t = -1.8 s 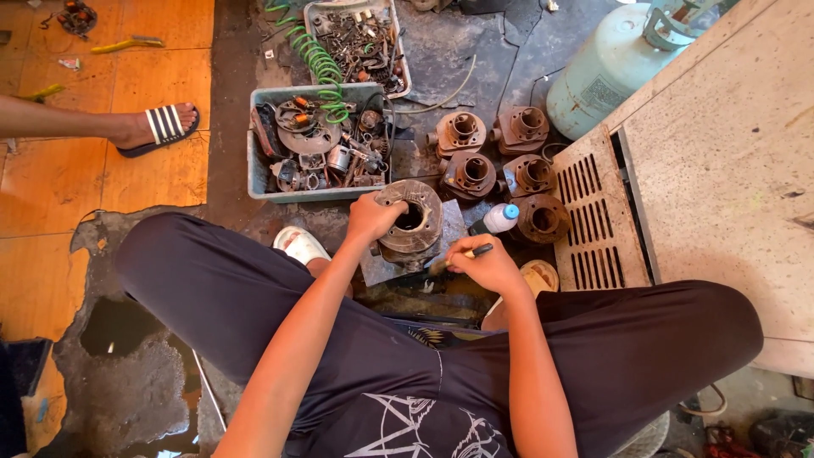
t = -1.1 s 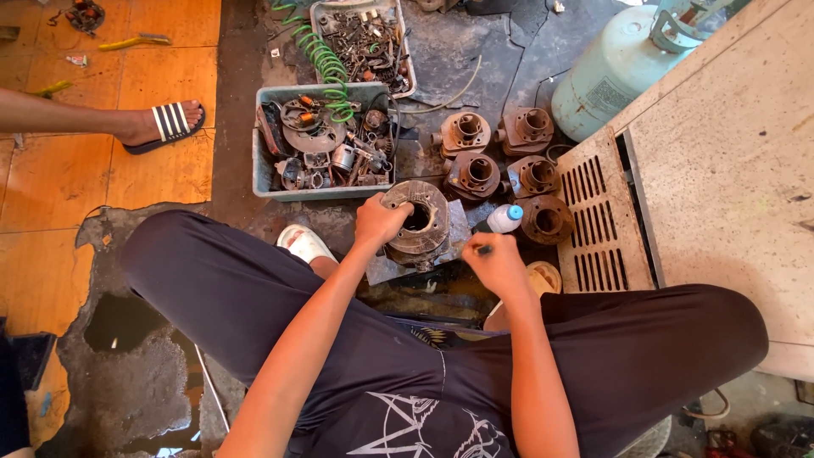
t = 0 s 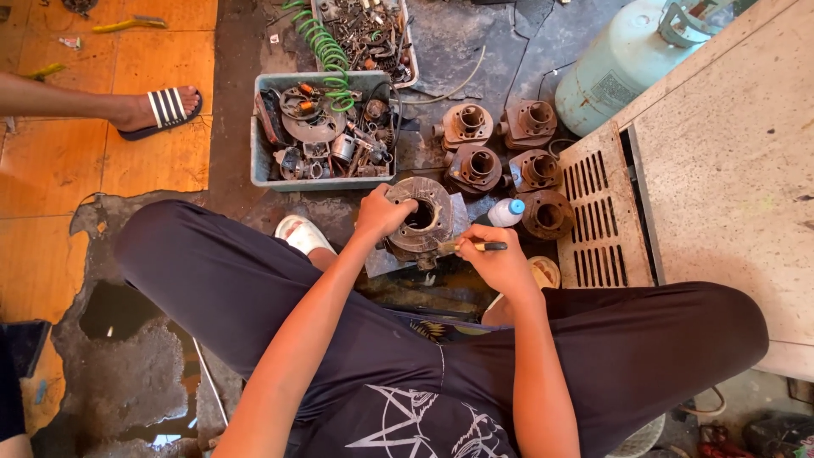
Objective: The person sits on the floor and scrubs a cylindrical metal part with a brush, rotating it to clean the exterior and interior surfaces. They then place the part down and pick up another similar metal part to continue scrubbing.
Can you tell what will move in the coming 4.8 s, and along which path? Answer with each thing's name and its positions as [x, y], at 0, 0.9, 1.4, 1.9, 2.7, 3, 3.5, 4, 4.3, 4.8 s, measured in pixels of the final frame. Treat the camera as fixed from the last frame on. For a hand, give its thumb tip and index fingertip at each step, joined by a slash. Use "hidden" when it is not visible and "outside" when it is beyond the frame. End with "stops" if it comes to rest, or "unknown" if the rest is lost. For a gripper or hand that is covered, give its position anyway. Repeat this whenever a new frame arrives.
yellow brush with black tip: [472, 247] [429, 262] [477, 234] [466, 237] [440, 211] [444, 211] [430, 222] [439, 230] [442, 229] [451, 227]
left hand: [416, 203]/[393, 191] [419, 206]/[389, 191] [417, 207]/[389, 191] [413, 209]/[396, 192] [420, 219]/[411, 192] [421, 220]/[406, 192] [396, 228]/[392, 198] [398, 190]/[398, 194] [399, 191]/[397, 193] [392, 191]/[394, 190]
right hand: [467, 244]/[458, 247] [414, 264]/[414, 268] [462, 222]/[458, 223] [457, 229]/[452, 235] [433, 200]/[428, 203] [433, 203]/[430, 203] [420, 221]/[415, 218] [422, 226]/[414, 222] [426, 226]/[417, 219] [433, 226]/[426, 220]

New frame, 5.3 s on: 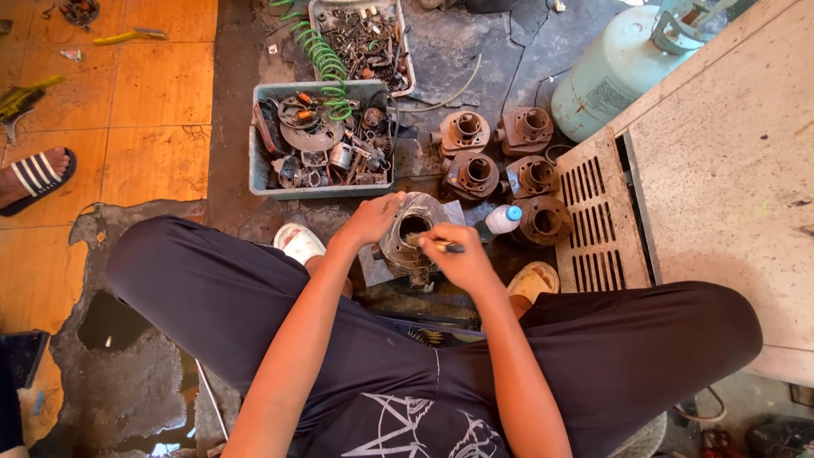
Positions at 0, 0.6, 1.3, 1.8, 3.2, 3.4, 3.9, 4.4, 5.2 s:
yellow brush with black tip: [436, 244] [434, 236] [454, 230] [462, 253] [454, 258] [427, 275] [409, 271] [427, 251] [437, 229]
left hand: [400, 192]/[400, 193] [406, 196]/[400, 197] [416, 216]/[399, 199] [420, 215]/[402, 200] [418, 212]/[399, 197] [421, 212]/[402, 197] [421, 214]/[403, 199] [414, 210]/[396, 195] [408, 193]/[404, 196]
right hand: [422, 242]/[423, 245] [422, 222]/[420, 226] [444, 229]/[439, 230] [457, 249]/[454, 255] [446, 254]/[448, 261] [410, 279]/[415, 283] [395, 264]/[395, 274] [416, 250]/[415, 251] [420, 220]/[422, 230]

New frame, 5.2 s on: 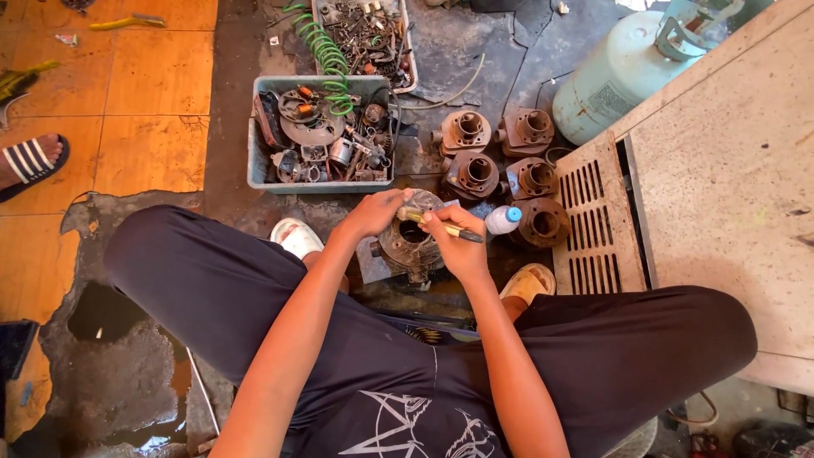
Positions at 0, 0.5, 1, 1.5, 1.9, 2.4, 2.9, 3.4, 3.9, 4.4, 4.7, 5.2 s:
yellow brush with black tip: [441, 225] [437, 239] [457, 242] [450, 233] [437, 251] [430, 238] [438, 244] [436, 257] [438, 252] [438, 253] [440, 261] [459, 245]
right hand: [424, 216]/[426, 227] [422, 234]/[419, 235] [451, 241]/[450, 246] [438, 227]/[436, 227] [425, 247]/[425, 252] [417, 231]/[414, 233] [428, 243]/[428, 246] [419, 256]/[422, 259] [425, 246]/[425, 254] [428, 250]/[433, 255] [428, 253]/[433, 264] [452, 240]/[453, 246]

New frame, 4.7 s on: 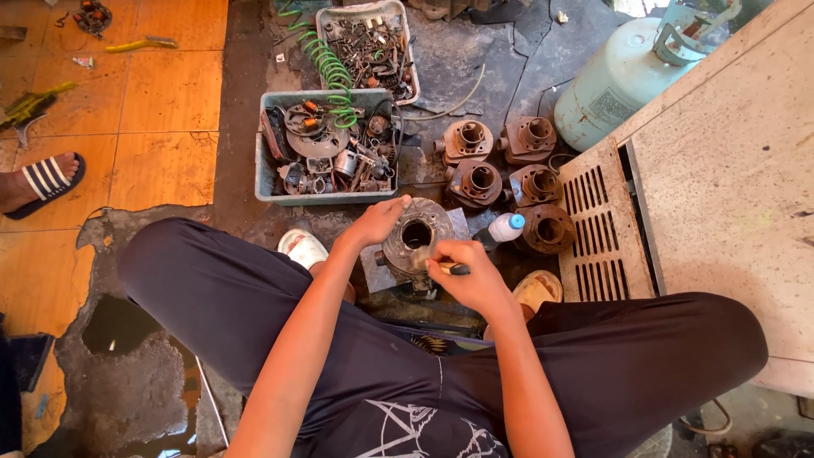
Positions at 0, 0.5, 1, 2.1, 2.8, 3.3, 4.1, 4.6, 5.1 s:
yellow brush with black tip: [443, 267] [461, 251] [460, 249] [418, 235] [462, 231] [469, 237] [456, 250] [477, 234] [477, 249]
left hand: [407, 193]/[403, 200] [407, 193]/[402, 200] [407, 193]/[402, 200] [405, 194]/[401, 200] [405, 195]/[402, 199] [410, 196]/[403, 204] [422, 223]/[405, 195] stops
right hand: [430, 259]/[435, 271] [454, 246]/[455, 253] [445, 249]/[448, 253] [408, 224]/[408, 232] [449, 225]/[450, 230] [452, 229]/[453, 238] [435, 251]/[428, 248] [463, 230]/[457, 225] [468, 244]/[457, 239]

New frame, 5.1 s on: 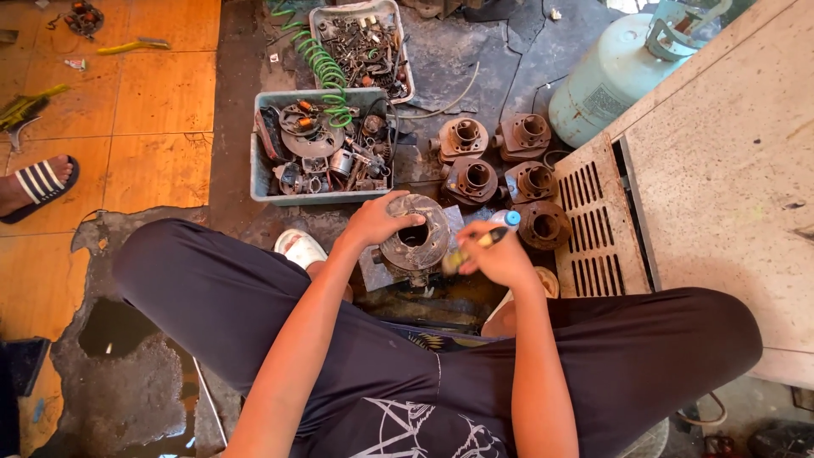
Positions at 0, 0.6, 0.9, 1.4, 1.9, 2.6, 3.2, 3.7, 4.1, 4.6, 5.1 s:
yellow brush with black tip: [476, 247] [478, 246] [485, 233] [471, 250] [485, 232] [481, 240] [484, 230] [484, 226] [486, 226] [470, 243] [487, 222]
right hand: [467, 242]/[456, 237] [468, 238]/[459, 236] [472, 224]/[467, 220] [465, 244]/[456, 242] [483, 222]/[471, 218] [474, 231]/[463, 229] [479, 221]/[468, 215] [480, 218]/[468, 213] [483, 217]/[471, 213] [471, 228]/[461, 229] [481, 214]/[471, 210]

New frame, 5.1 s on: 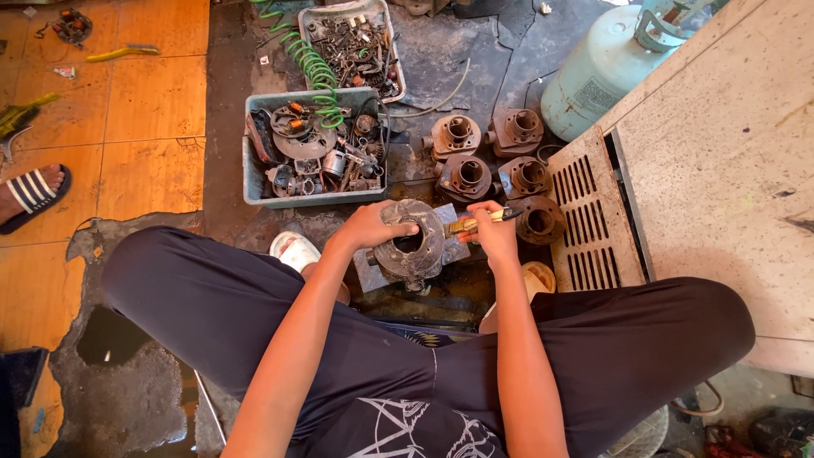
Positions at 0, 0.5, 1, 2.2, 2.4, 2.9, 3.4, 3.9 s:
yellow brush with black tip: [482, 220] [467, 239] [480, 224] [450, 236] [454, 235] [450, 227] [481, 220] [456, 270]
left hand: [418, 228]/[397, 205] [414, 226]/[394, 200] [408, 228]/[394, 199] [416, 246]/[385, 218] [411, 243]/[386, 217] [404, 229]/[377, 218] [398, 230]/[383, 222] [389, 235]/[380, 240]
right hand: [476, 212]/[467, 208] [465, 227]/[456, 229] [469, 216]/[462, 214] [428, 240]/[447, 232] [431, 242]/[443, 236] [419, 220]/[434, 238] [475, 200]/[455, 214] [455, 196]/[443, 216]

